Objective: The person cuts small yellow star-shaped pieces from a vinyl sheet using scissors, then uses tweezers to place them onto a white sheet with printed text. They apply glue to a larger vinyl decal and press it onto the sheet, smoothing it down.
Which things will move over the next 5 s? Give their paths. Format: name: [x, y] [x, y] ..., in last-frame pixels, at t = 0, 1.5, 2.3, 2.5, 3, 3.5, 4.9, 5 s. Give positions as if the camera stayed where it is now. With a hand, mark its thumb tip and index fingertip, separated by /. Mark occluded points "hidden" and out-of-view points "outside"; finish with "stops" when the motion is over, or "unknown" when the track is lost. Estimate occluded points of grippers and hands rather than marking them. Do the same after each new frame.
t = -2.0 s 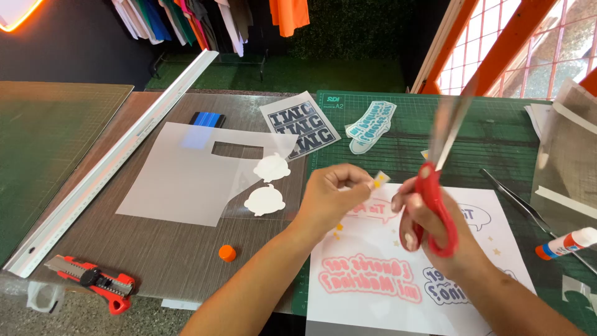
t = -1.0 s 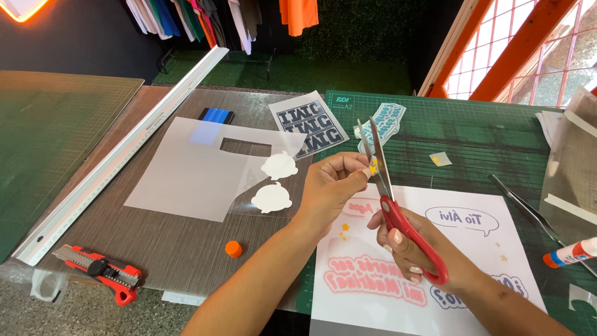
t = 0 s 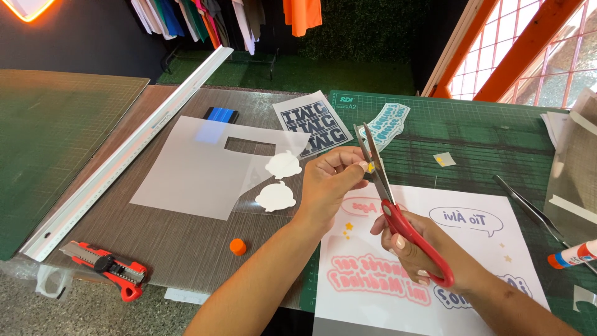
red-handled scissors: [388, 206] [386, 206] [386, 208] [404, 213] [463, 165] [446, 167] stops
small yellow vinyl star: [370, 168] [373, 165] [352, 151] [337, 141] [394, 185] hidden [331, 188] [331, 188]
left hand: [365, 165]/[365, 169] [367, 163]/[363, 167] [345, 148]/[338, 156] [330, 141]/[327, 143] [387, 183]/[385, 182] [338, 178]/[337, 183] [369, 220]/[376, 228] [367, 221]/[375, 228]
right hand: [394, 235]/[377, 237] [388, 234]/[373, 236] [402, 234]/[386, 249] [412, 258]/[418, 251] [414, 196]/[437, 186] [409, 203]/[425, 191] [408, 197]/[430, 193] [407, 196]/[429, 193]

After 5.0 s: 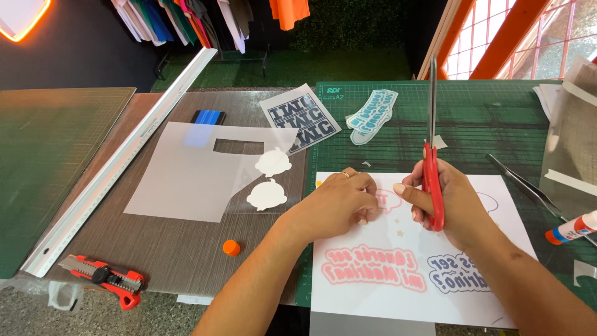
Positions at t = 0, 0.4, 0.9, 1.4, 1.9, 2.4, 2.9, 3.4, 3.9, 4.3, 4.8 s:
red-handled scissors: [430, 151] [431, 151] [423, 156] [427, 156] [411, 172] [381, 188] [382, 189] [381, 190] stops
small yellow vinyl star: [363, 222] [364, 221] [384, 196] [387, 197] [368, 165] [364, 158] [365, 160] [363, 159] [356, 158] stops
left hand: [358, 213]/[365, 220] [361, 214]/[369, 215] [376, 198]/[376, 193] [385, 202]/[385, 197] [365, 170]/[363, 176] [364, 164]/[360, 173] [366, 167]/[366, 174] [365, 165]/[364, 173] [358, 162]/[356, 168] [351, 156]/[351, 160] [354, 160]/[352, 161]
right hand: [394, 186]/[417, 181] [395, 185]/[417, 181] [391, 195]/[405, 184] [393, 198]/[403, 180] [400, 199]/[394, 193] [381, 225]/[370, 213] [382, 224]/[368, 214] [380, 223]/[370, 218] [381, 227]/[371, 223] stops

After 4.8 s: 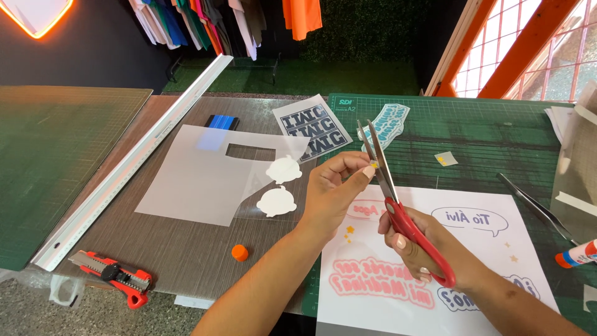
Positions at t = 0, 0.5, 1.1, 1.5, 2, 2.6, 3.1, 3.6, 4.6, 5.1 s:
red-handled scissors: [392, 203] [389, 205] [382, 216] [514, 189] outside outside outside outside outside outside
small yellow vinyl star: [374, 165] [371, 167] [323, 127] [380, 185] [512, 243] outside outside outside outside outside
left hand: [371, 171]/[369, 172] [370, 171]/[366, 176] [320, 134]/[319, 140] [372, 186]/[368, 182] outside outside outside outside outside outside
right hand: [395, 238]/[383, 236] [393, 239]/[383, 239] [389, 256]/[381, 248] [503, 191]/[469, 207] outside outside outside outside outside outside

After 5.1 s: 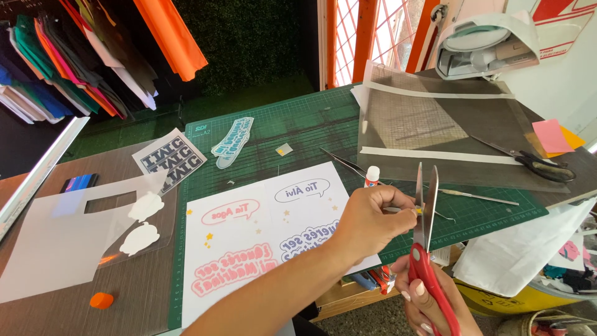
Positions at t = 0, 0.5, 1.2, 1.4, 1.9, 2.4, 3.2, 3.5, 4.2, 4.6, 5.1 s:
red-handled scissors: [421, 250] [478, 242] [477, 185] [468, 184] [448, 183] stops
metal tweezers: [348, 164] [348, 164] [348, 164] [348, 164] [355, 167] [291, 141] [205, 206] [199, 218] [203, 213] [431, 132] [419, 140]
small yellow vinyl star: [419, 211] [401, 202] [175, 257] [186, 256] [203, 261] [198, 257] [207, 256] [204, 259] [199, 257] [395, 158] [380, 171]
left hand: [416, 216]/[413, 216] [399, 208]/[393, 216] [168, 265]/[171, 263] [177, 266]/[180, 265] [189, 273]/[193, 272] [186, 266]/[190, 264] [194, 270]/[197, 267] [192, 270]/[194, 269] [189, 267]/[192, 264] [289, 228]/[290, 195] [384, 195]/[374, 157]
right hand: [413, 276]/[390, 271] [480, 246]/[451, 237] [492, 212]/[475, 176] unknown

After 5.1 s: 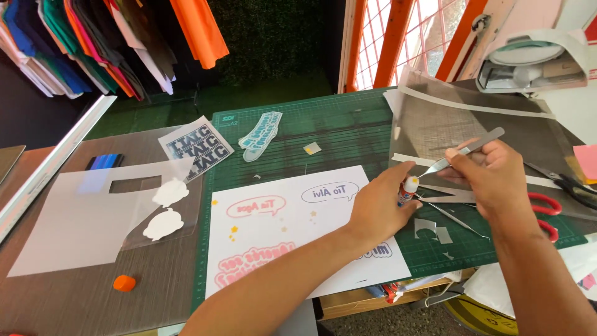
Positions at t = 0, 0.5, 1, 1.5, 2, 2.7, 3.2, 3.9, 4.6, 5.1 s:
metal tweezers: [461, 152] [478, 154] [490, 161] [485, 162] [477, 158] [482, 166] [313, 198] [301, 199] [299, 186] [295, 188]
small yellow vinyl star: [414, 180] [415, 180] [417, 180] [418, 180] [421, 176] [421, 161] [290, 212] [285, 218] stops
left hand: [418, 205]/[410, 165] [408, 199]/[420, 174] [412, 197]/[417, 187] [410, 202]/[411, 160] [411, 200]/[408, 158] [384, 197]/[378, 159] [252, 216]/[265, 208] [254, 239]/[273, 218] [254, 239]/[269, 224] [255, 242]/[269, 225]
right hand: [449, 152]/[456, 150] [456, 154]/[464, 155] [473, 159]/[481, 160] [469, 158]/[475, 159] [461, 156]/[465, 157] [484, 152]/[500, 157] [318, 197]/[329, 199] [311, 203]/[322, 209] [308, 190]/[318, 193] [305, 193]/[315, 199]

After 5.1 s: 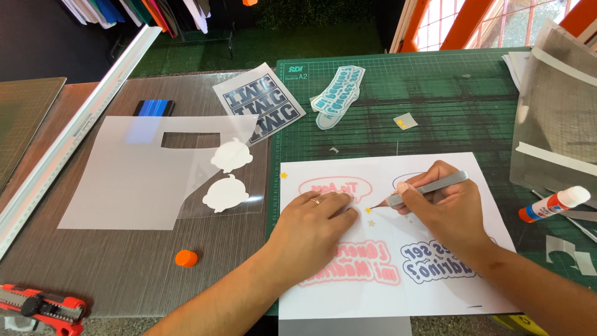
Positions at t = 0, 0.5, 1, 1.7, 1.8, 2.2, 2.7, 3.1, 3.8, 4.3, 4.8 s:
metal tweezers: [420, 191] [420, 193] [421, 196] [443, 187] [434, 190] [405, 200] [397, 202] [422, 175] [323, 135] [321, 134] hidden
left hand: [326, 233]/[348, 217] [329, 232]/[350, 217] [327, 232]/[349, 217] [345, 226]/[363, 213] [338, 228]/[360, 209] [327, 227]/[354, 200] [257, 192]/[280, 157] [262, 201]/[280, 162] [272, 188]/[277, 152] [276, 192]/[280, 155] [330, 187]/[362, 157]
right hand: [399, 185]/[412, 195] [399, 186]/[417, 195] [401, 188]/[419, 199] [417, 179]/[424, 181] [419, 191]/[404, 176] [401, 210]/[372, 209] [386, 207]/[372, 208] [410, 179]/[388, 175] [315, 129]/[325, 126] [314, 127]/[324, 125] unknown

